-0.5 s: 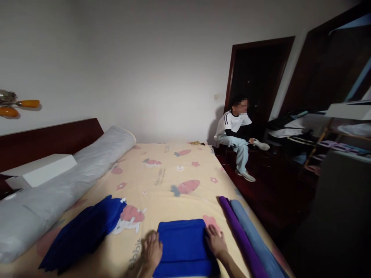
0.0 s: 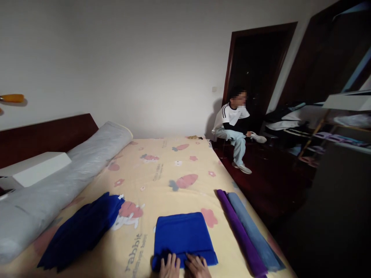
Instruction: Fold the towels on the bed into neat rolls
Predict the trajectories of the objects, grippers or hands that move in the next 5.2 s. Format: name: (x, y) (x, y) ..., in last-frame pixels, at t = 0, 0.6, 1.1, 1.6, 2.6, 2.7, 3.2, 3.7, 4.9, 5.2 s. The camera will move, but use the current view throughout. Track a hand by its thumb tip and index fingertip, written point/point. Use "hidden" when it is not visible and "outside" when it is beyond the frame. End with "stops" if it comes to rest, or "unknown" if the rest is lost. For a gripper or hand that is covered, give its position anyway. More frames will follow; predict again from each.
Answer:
right hand: (191, 272)/(182, 261) (208, 262)/(199, 254) (204, 256)/(199, 244) (196, 257)/(192, 243) (178, 246)/(175, 233) (186, 237)/(184, 227) (200, 264)/(192, 252) (202, 257)/(193, 244) (190, 260)/(184, 244) (201, 256)/(197, 240)

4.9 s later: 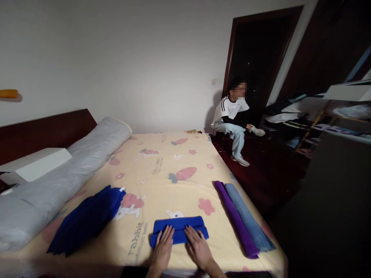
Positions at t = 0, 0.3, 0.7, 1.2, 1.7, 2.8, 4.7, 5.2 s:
blue towel: (179, 230) (179, 230) (179, 230) (182, 227) (177, 221) (179, 219) (194, 229) (195, 235)
left hand: (170, 241)/(175, 229) (159, 237)/(163, 225) (172, 249)/(179, 235) (163, 233)/(168, 225) (167, 226)/(173, 215) (167, 228)/(168, 213) unknown
right hand: (188, 244)/(183, 231) (199, 241)/(196, 228) (195, 253)/(186, 236) (202, 231)/(196, 222) (182, 233)/(176, 216) (191, 227)/(188, 211) (194, 228)/(190, 213) (195, 233)/(190, 216)

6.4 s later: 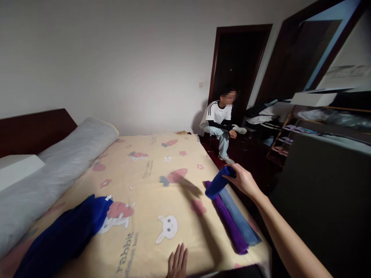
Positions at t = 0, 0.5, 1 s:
blue towel: (219, 182) (226, 202) (225, 200)
left hand: (181, 263)/(186, 249) (188, 271)/(187, 248) (187, 272)/(187, 249)
right hand: (225, 174)/(225, 168) (242, 227)/(236, 217) (232, 218)/(237, 210)

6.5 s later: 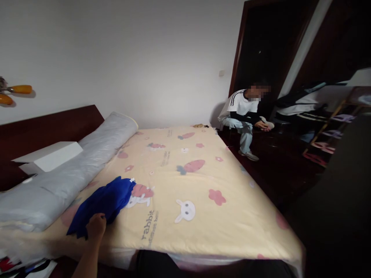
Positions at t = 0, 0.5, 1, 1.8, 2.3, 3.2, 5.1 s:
blue towel: (103, 204) (129, 200) (170, 193) (213, 227) (197, 221) (218, 221) (203, 232)

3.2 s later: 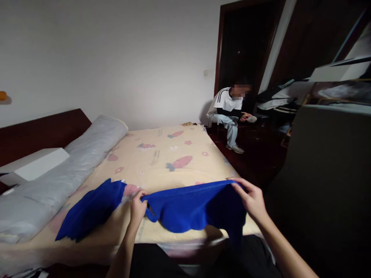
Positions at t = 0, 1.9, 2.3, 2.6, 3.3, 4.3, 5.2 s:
blue towel: (194, 206) (189, 220) (189, 220) (186, 194) (183, 191) (186, 207) (185, 207)
left hand: (146, 200)/(147, 196) (137, 216)/(135, 219) (138, 216)/(136, 216) unknown
right hand: (231, 182)/(227, 181) (249, 208)/(249, 206) (250, 208)/(250, 209) (237, 166)/(236, 167) (241, 195)/(236, 194) (247, 223)/(250, 227) (245, 224)/(251, 229)

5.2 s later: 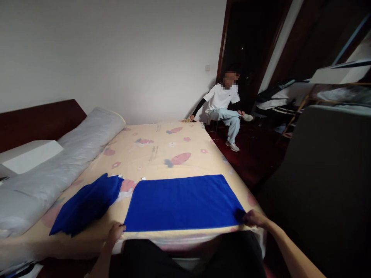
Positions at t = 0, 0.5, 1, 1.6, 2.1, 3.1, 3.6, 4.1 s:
left hand: (128, 224)/(126, 227) (127, 224)/(124, 227) (126, 217)/(125, 219) (167, 210)/(167, 200) (168, 204)/(167, 194) (178, 200)/(181, 191) (142, 197)/(141, 191) (158, 190)/(158, 184)
right hand: (241, 220)/(248, 226) (243, 220)/(247, 227) (246, 211)/(246, 216) (202, 209)/(203, 199) (193, 204)/(192, 195) (182, 201)/(179, 192) (214, 189)/(216, 183) (188, 190)/(187, 183)

